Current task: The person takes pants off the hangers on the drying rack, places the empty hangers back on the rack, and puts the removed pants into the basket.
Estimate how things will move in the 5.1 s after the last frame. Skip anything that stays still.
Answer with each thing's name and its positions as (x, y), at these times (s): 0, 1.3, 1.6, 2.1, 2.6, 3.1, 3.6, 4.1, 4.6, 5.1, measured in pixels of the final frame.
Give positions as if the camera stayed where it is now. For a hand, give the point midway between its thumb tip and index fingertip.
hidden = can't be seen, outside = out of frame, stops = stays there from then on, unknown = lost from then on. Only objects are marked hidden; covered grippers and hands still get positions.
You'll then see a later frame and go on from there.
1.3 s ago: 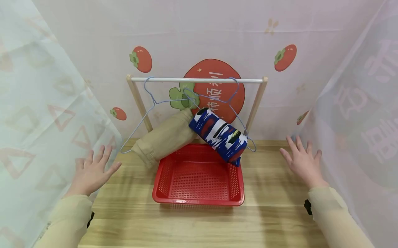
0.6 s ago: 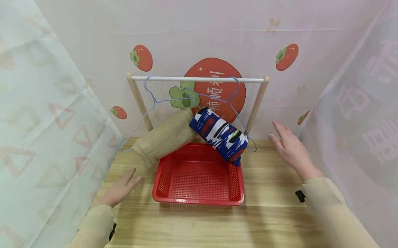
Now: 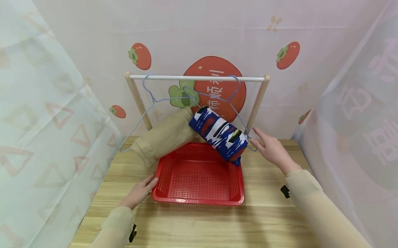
blue patterned pants: (219, 134) (220, 136) (221, 136) (224, 134) (232, 139) (238, 142) (241, 145) (241, 145) (235, 146) (231, 148)
blue wire hanger: (223, 110) (222, 110) (221, 110) (223, 105) (227, 109) (233, 112) (237, 114) (238, 113) (234, 111) (231, 111)
left hand: (152, 177) (155, 180) (154, 179) (155, 179) (155, 179) (154, 175) (168, 169) (217, 168) (233, 160) (236, 153)
right hand: (250, 133) (246, 137) (243, 129) (249, 122) (258, 123) (264, 126) (268, 128) (268, 128) (265, 129) (261, 132)

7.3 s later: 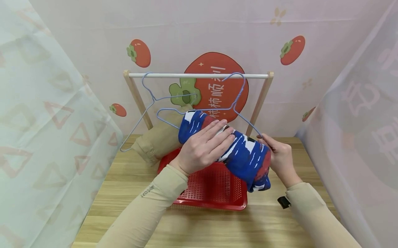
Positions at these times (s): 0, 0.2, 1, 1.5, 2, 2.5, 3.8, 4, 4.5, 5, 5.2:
blue patterned pants: (229, 148) (229, 148) (240, 155) (227, 159) (223, 164) (223, 165) (219, 160) (217, 157) (221, 156) stops
blue wire hanger: (226, 118) (227, 118) (228, 117) (238, 122) (242, 113) stops
left hand: (228, 140) (228, 139) (233, 140) (225, 149) (221, 153) (220, 154) (215, 148) (214, 144) (217, 142) (210, 144) (203, 143)
right hand: (257, 140) (257, 140) (263, 156) (269, 140) (270, 132) (270, 128) (261, 153) (251, 163) unknown

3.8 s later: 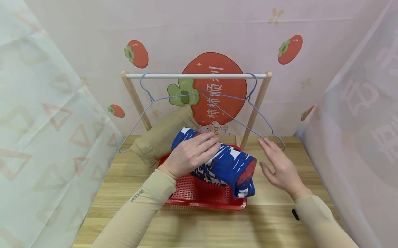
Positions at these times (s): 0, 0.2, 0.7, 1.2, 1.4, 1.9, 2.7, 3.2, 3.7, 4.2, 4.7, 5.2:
blue patterned pants: (218, 161) (216, 158) (220, 156) (219, 155) (221, 156) (217, 154) (205, 145) (202, 133) (198, 128) (195, 133) (195, 148) (197, 158)
left hand: (214, 148) (212, 144) (215, 143) (208, 144) (202, 143) (196, 147) (185, 141) (184, 130) (179, 119) (177, 129) (174, 149) (173, 163)
right hand: (259, 153) (249, 163) unknown

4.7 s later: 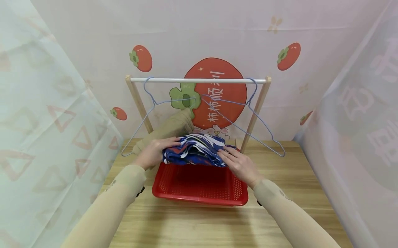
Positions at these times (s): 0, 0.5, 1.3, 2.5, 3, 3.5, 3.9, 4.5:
blue patterned pants: (196, 150) (198, 160) (198, 177) (201, 176) (201, 180) stops
khaki pants: (166, 131) (166, 131) (166, 131) (166, 131) (166, 131) (166, 131) (167, 139) (171, 142)
left hand: (175, 151) (174, 165) (170, 182) (174, 177) (157, 145) (131, 138) (132, 141) (137, 144)
right hand: (219, 159) (220, 174) (215, 189) (215, 193) (220, 176) (219, 162) (216, 161) (206, 159)

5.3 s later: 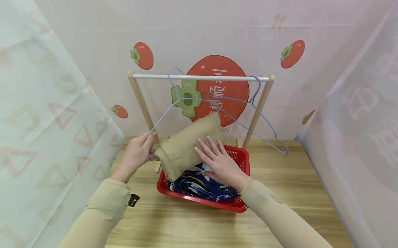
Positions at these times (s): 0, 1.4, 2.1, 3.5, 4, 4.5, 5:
khaki pants: (188, 146) (201, 140) (202, 146) (204, 140) (203, 147) (203, 154) (205, 155)
blue wire hanger: (184, 113) (188, 106) (189, 115) (186, 117) (180, 117) (163, 113) (160, 114)
left hand: (150, 141) (158, 141) (159, 153) (155, 152) (150, 148) (138, 144) (129, 139)
right hand: (196, 162) (199, 141) (199, 148) (219, 126) (217, 133) (216, 138) (217, 139)

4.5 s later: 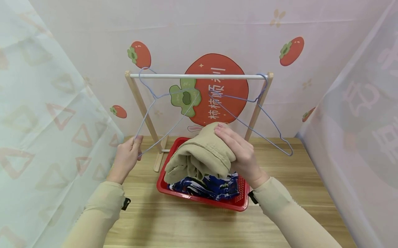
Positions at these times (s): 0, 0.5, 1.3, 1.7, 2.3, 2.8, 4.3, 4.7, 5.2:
khaki pants: (201, 154) (204, 154) (208, 153) (209, 154) (206, 151) (204, 149) (205, 135) (208, 128) (210, 120)
left hand: (136, 144) (128, 139) (184, 161) (191, 157) (176, 145) (170, 140) (176, 121) (179, 113) (179, 105)
right hand: (214, 138) (215, 138) (220, 135) (218, 136) (222, 138) (227, 139) (232, 121) (235, 113) (236, 105)

